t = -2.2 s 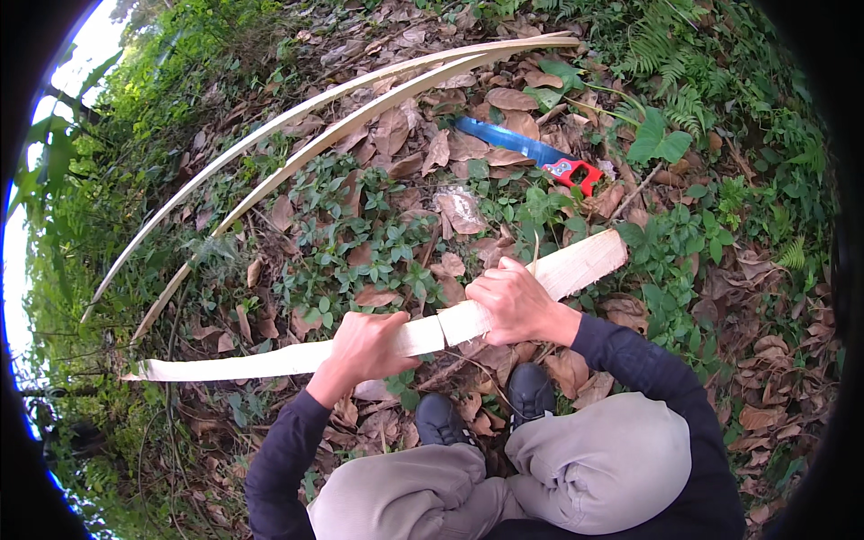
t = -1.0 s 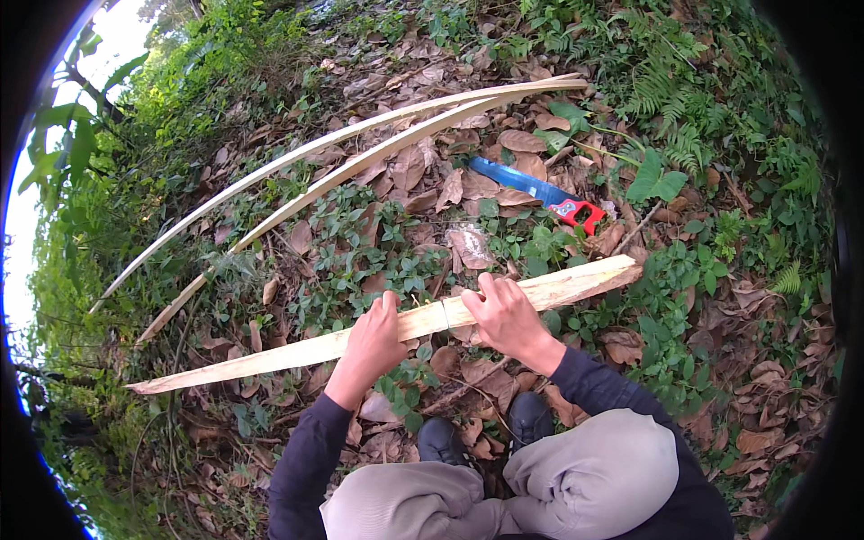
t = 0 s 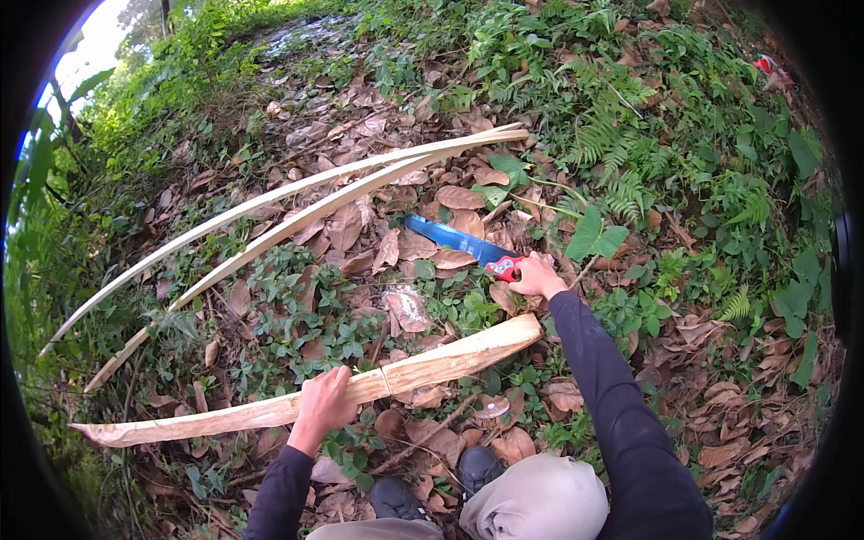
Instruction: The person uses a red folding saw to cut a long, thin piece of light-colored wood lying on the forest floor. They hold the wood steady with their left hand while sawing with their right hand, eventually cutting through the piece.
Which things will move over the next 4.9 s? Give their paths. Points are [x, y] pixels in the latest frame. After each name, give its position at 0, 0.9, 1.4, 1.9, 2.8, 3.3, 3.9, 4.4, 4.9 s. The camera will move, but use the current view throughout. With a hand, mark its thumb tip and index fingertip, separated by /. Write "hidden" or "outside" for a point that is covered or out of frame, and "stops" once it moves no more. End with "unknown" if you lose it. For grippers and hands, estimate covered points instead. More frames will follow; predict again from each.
long pale wooden plank: [327, 398] [321, 377] [333, 357] [333, 350] [329, 354] [328, 358] [333, 357] [310, 372] [325, 360]
hand saw with red handle: [479, 250] [490, 244] [418, 331] [419, 334] [419, 334] [420, 336] [430, 339] [405, 355] [427, 342]
left hand: [348, 397]/[344, 381] [344, 378]/[337, 361] [366, 353]/[357, 336] [366, 345]/[357, 332] [373, 342]/[367, 326] [347, 366]/[329, 345] [327, 380]/[302, 369] [309, 393]/[284, 381] [327, 377]/[302, 370]
right hand: [513, 287]/[521, 277] [528, 267]/[534, 276] [452, 393]/[450, 411] [442, 386]/[446, 395] [434, 373]/[443, 383] [430, 372]/[433, 379] [450, 388]/[446, 391] [421, 401]/[426, 407] [439, 392]/[441, 396]

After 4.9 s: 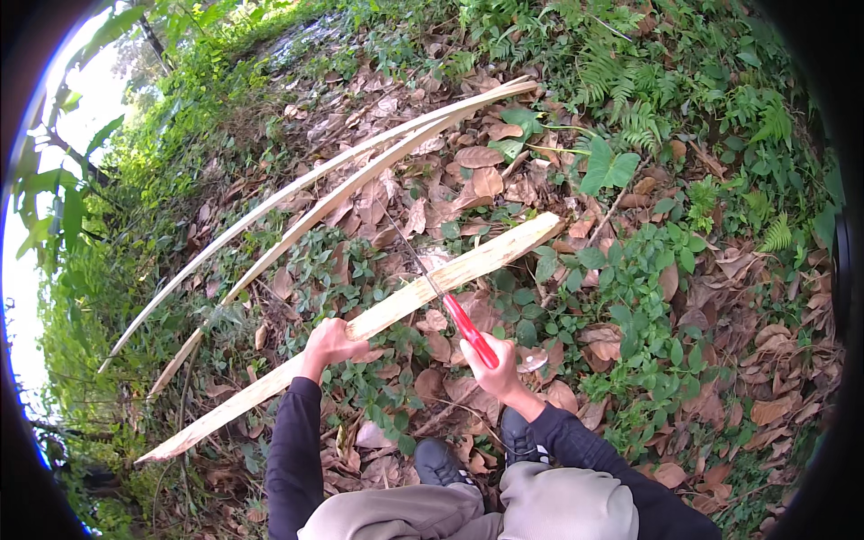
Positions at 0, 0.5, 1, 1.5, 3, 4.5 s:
long pale wooden plank: [362, 328] [364, 321] [364, 317] [363, 318] [353, 314] [364, 300]
hand saw with red handle: [439, 290] [455, 301] [464, 308] [465, 312] [471, 295] [464, 299]
left hand: [364, 344]/[342, 340] [367, 336]/[346, 332] [364, 331]/[345, 327] [365, 333]/[347, 328] [375, 318]/[359, 313] [414, 283]/[404, 279]
right hand: [465, 344]/[469, 348] [479, 349]/[483, 355] [488, 359]/[493, 367] [490, 357]/[493, 360] [506, 351]/[507, 354] [489, 353]/[494, 362]

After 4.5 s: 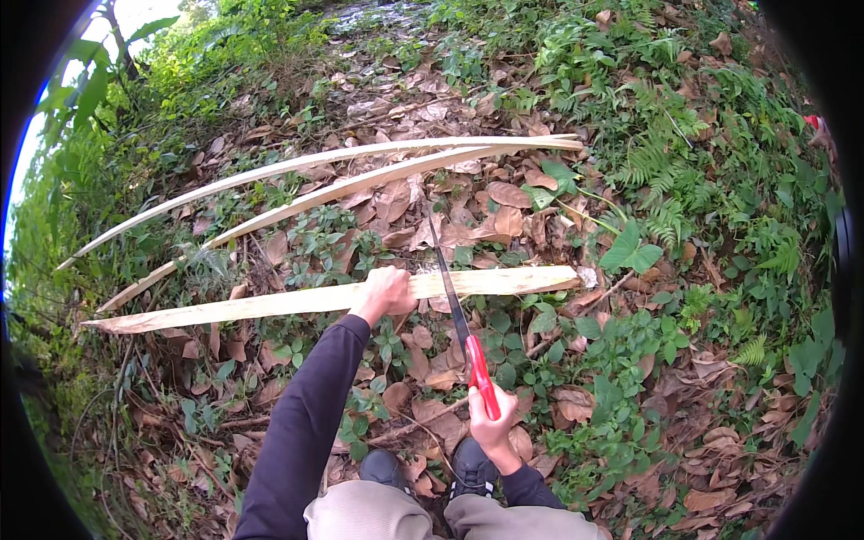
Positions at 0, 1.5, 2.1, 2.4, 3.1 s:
long pale wooden plank: [354, 296] [359, 286] [351, 315] [355, 311] [351, 282]
hand saw with red handle: [462, 328] [472, 297] [450, 273] [461, 317] [457, 277]
left hand: [409, 295]/[399, 288] [415, 284]/[405, 279] [408, 311]/[398, 304] [413, 312]/[404, 303] [405, 275]/[392, 270]
right hand: [472, 386]/[474, 395] [481, 362]/[480, 366] [458, 326]/[461, 339] [463, 386]/[465, 391] [466, 342]/[467, 352]

